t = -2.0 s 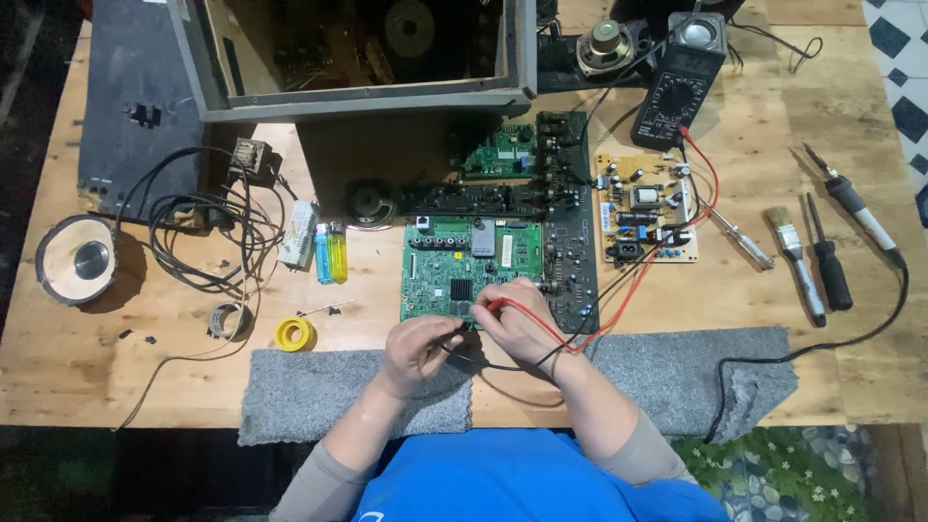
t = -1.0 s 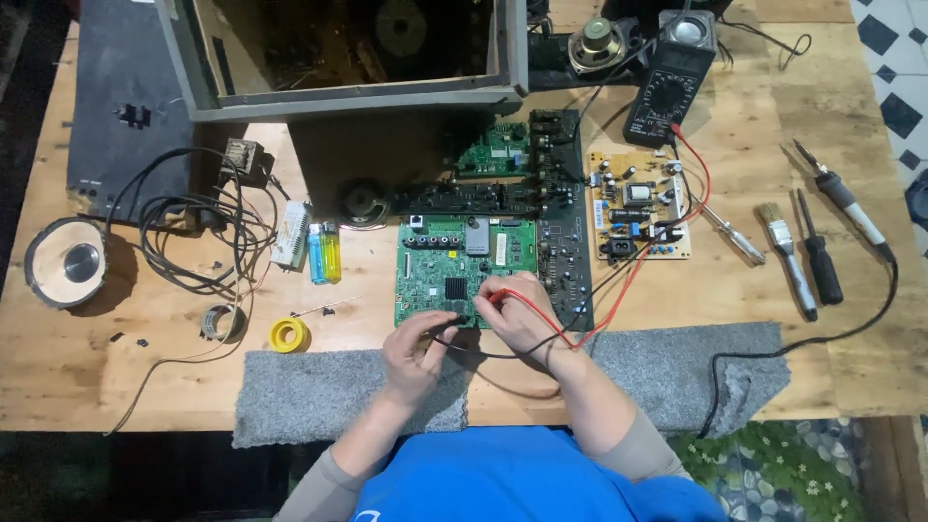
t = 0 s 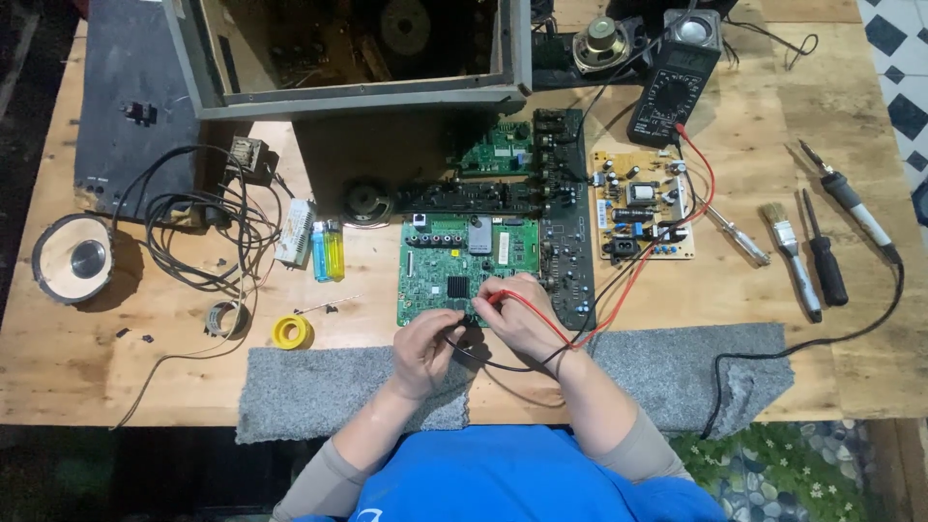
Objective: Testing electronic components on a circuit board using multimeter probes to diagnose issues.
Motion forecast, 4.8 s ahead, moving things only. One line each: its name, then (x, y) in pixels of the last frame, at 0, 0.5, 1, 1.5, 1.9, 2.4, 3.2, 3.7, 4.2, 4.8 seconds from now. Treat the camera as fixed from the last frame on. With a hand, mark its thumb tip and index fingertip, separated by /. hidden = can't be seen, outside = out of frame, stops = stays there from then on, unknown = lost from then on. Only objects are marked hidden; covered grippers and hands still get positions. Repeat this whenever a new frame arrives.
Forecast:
red multimeter probe: (494, 297) (496, 299) (497, 298) (500, 295) (500, 295) (504, 292) (514, 284) (509, 289) stops
right hand: (474, 300)/(482, 305) (475, 303)/(483, 308) (475, 302)/(485, 309) (478, 299)/(488, 308) (479, 299)/(490, 309) (483, 297)/(492, 306) (493, 290)/(500, 301) (491, 294)/(496, 303) stops

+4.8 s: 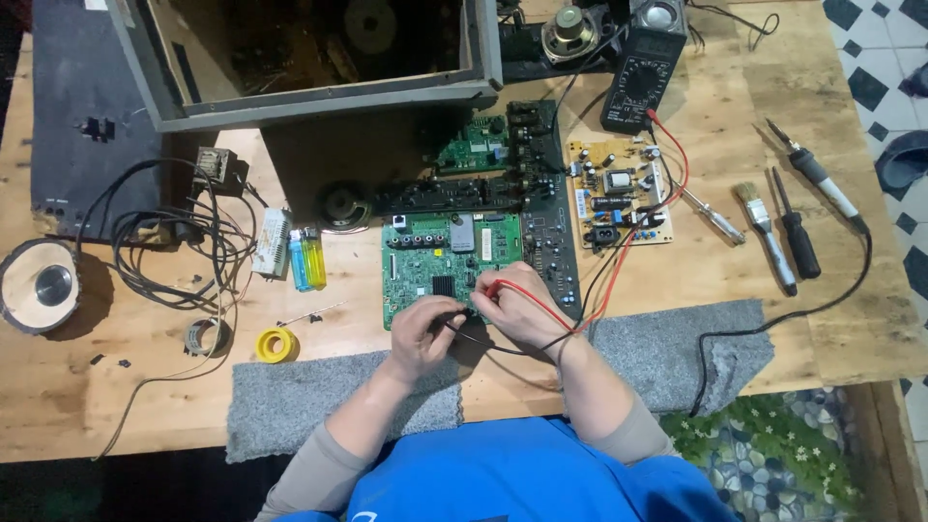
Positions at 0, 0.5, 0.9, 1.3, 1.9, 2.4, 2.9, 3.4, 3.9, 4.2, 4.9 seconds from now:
right hand: (474, 295)/(483, 303) (473, 294)/(484, 301) (474, 297)/(483, 304) (475, 297)/(486, 304) (477, 293)/(488, 298) (479, 296)/(490, 300) (480, 295)/(494, 302) (485, 296)/(501, 304) stops

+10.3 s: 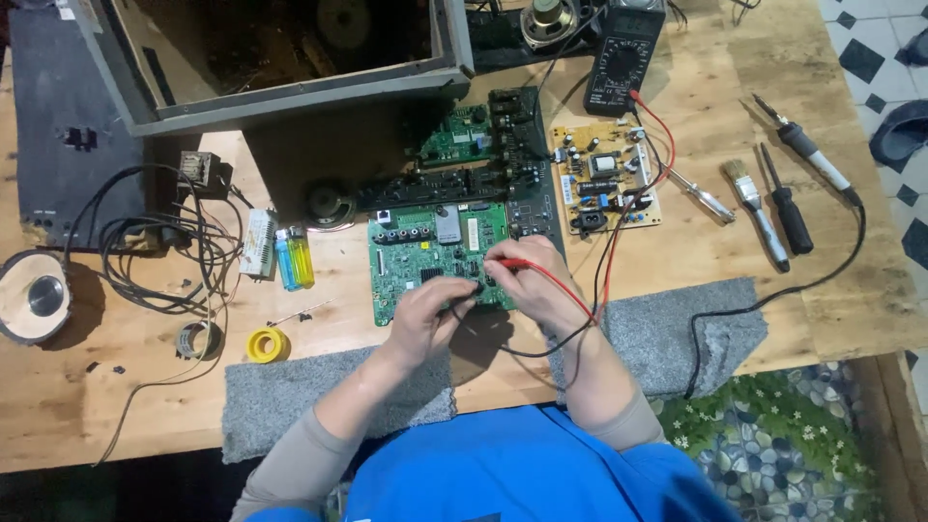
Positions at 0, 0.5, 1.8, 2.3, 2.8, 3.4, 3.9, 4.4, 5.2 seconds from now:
red multimeter probe: (513, 264) (547, 284) (527, 296) (528, 297) (541, 291) (531, 294) (532, 293) stops
black multimeter probe: (458, 299) (476, 297) stops
left hand: (475, 300)/(472, 291) (491, 296)/(492, 290) (491, 294)/(486, 288) (491, 294)/(486, 291) stops
right hand: (485, 263)/(483, 261) (518, 279)/(525, 279) (503, 292)/(511, 294) (500, 294)/(508, 296) (513, 282)/(517, 289) (502, 290)/(512, 292) (503, 290)/(512, 293) (507, 289)/(517, 295) (512, 287)/(519, 291)

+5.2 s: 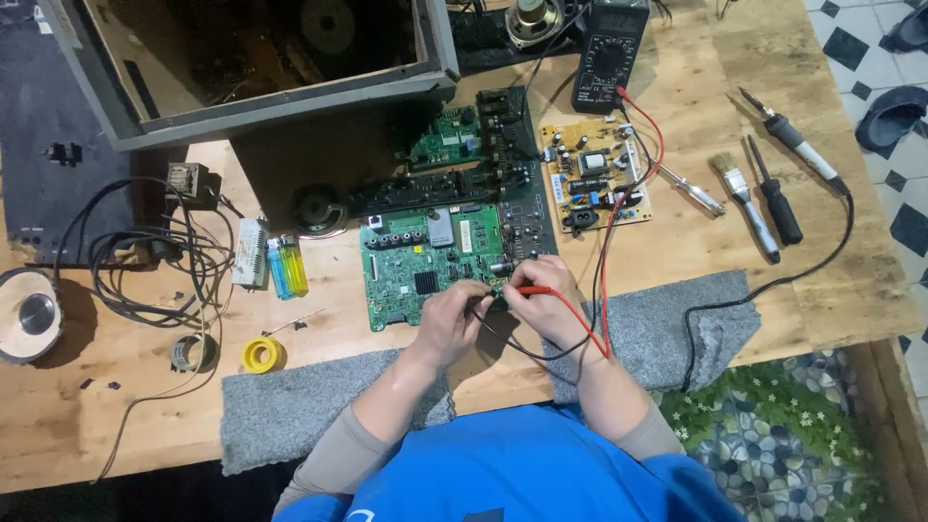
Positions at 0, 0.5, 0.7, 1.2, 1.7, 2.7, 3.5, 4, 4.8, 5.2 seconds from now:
black multimeter probe: (476, 303) (474, 303) (472, 303) (475, 304) (473, 300) (473, 300) (473, 302) (468, 300) (451, 292) (459, 295)
left hand: (491, 299)/(484, 296) (490, 299)/(483, 294) (489, 299)/(482, 296) (491, 301)/(485, 298) (487, 297)/(482, 294) (492, 295)/(483, 291) (490, 298)/(483, 295) (489, 295)/(481, 293) (470, 285)/(467, 283) (475, 285)/(472, 285)

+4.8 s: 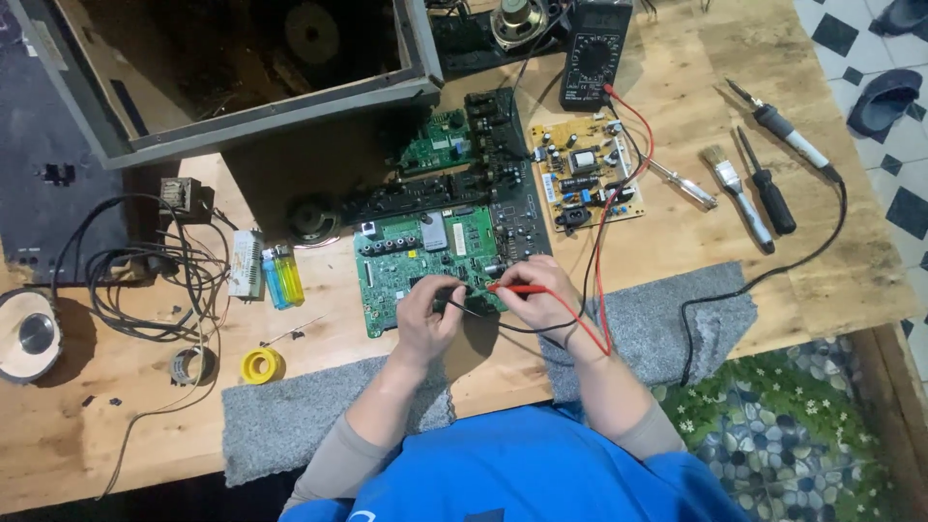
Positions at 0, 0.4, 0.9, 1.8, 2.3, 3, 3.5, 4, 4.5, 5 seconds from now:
red multimeter probe: (519, 289) (509, 290) (510, 291) (506, 292) (505, 295) (503, 302) (517, 290) stops
right hand: (497, 288)/(502, 284) (491, 291)/(494, 290) (490, 293)/(494, 290) (486, 294)/(491, 290) (484, 297)/(489, 293) (482, 296)/(485, 297) (495, 286)/(496, 285) stops

